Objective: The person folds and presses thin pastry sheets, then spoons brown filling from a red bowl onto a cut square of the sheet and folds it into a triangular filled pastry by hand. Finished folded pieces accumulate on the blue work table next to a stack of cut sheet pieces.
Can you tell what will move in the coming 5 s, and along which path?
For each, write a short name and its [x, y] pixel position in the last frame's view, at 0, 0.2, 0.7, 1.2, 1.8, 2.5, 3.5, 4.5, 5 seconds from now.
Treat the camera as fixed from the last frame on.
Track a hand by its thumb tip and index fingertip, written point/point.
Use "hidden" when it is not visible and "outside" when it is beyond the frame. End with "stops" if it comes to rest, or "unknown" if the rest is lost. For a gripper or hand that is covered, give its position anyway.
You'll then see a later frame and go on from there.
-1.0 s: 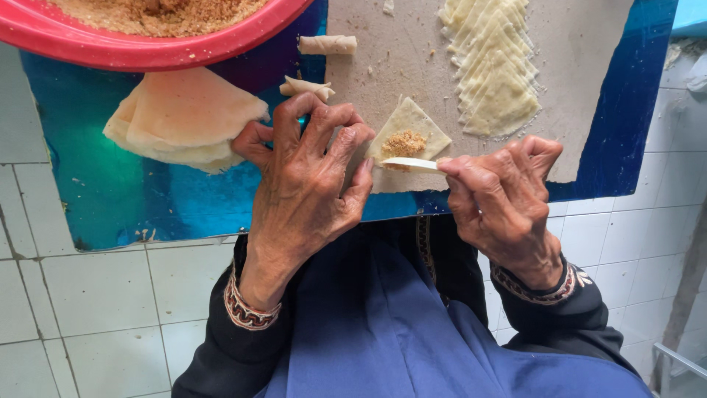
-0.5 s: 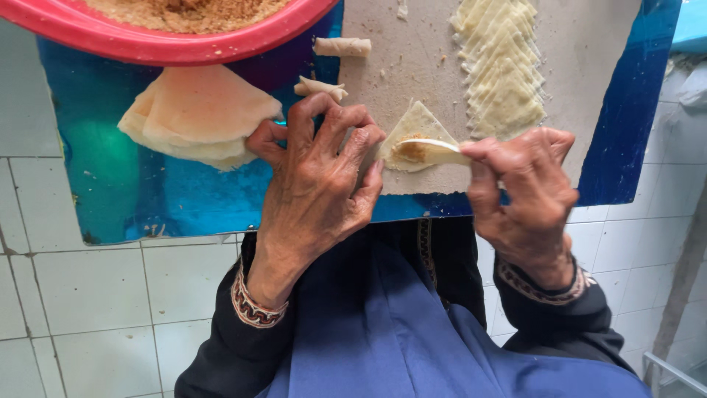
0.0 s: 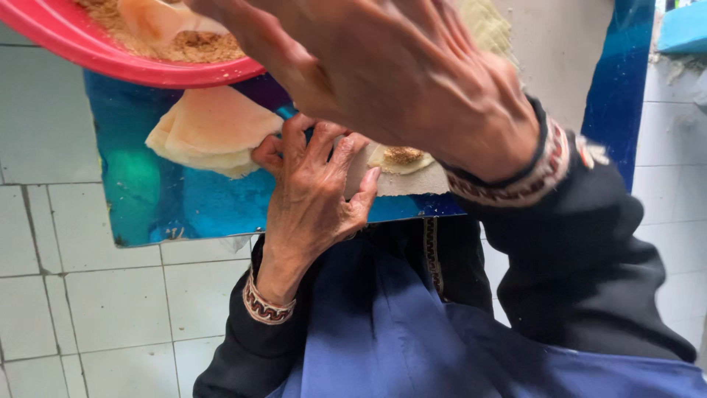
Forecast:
white plastic spoon: [166, 20] [221, 17] stops
pastry wrapper with brown filling: [402, 157] [402, 157] [404, 149] [404, 148] [404, 147] [404, 146] [404, 138] stops
left hand: [374, 173]/[363, 140] [372, 176]/[362, 144] [366, 173]/[364, 161] [370, 167]/[368, 160] [367, 169]/[366, 165] [382, 160]/[385, 142] [374, 174]/[393, 158] [393, 151]/[397, 137] [384, 146]/[393, 133]
right hand: [310, 40]/[278, 14] [442, 115]/[444, 104] [429, 163]/[442, 156] [422, 162]/[436, 152] [418, 163]/[432, 142] [423, 166]/[415, 152] [402, 176]/[410, 156] [413, 152]/[409, 137] [405, 147]/[415, 133]

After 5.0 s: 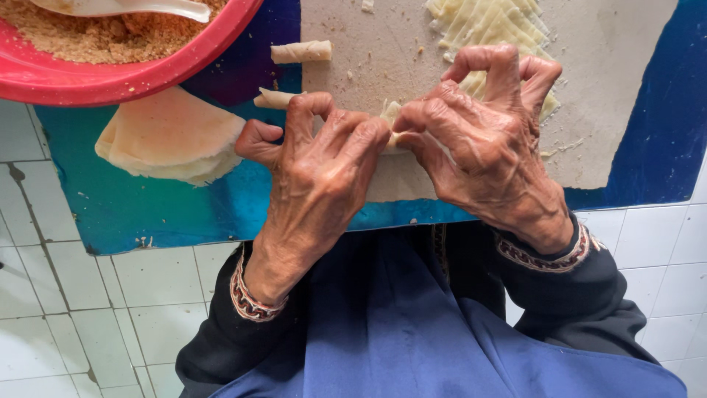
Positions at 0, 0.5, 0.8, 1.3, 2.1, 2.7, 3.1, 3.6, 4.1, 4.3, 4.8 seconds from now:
pastry wrapper with brown filling: [392, 128] [393, 124] [391, 120] [390, 116] [394, 111] [388, 108] [386, 103] [390, 69] [304, 73] [298, 74] [298, 74]
left hand: [373, 140]/[381, 127] [381, 149]/[376, 138] [373, 144]/[376, 128] [353, 151]/[370, 124] [342, 147]/[363, 115] [343, 144]/[374, 104] [368, 143]/[367, 85] [316, 136]/[296, 82] [306, 128]/[283, 105] [297, 135]/[272, 105] [392, 170]/[404, 137]
right hand: [399, 140]/[409, 125] [400, 148]/[405, 129] [396, 144]/[410, 128] [400, 137]/[409, 122] [406, 137]/[408, 117] [417, 116]/[412, 96] [426, 125]/[410, 91] [409, 107]/[421, 42] [346, 96]/[330, 56] [442, 84]/[436, 63] [473, 152]/[489, 127]

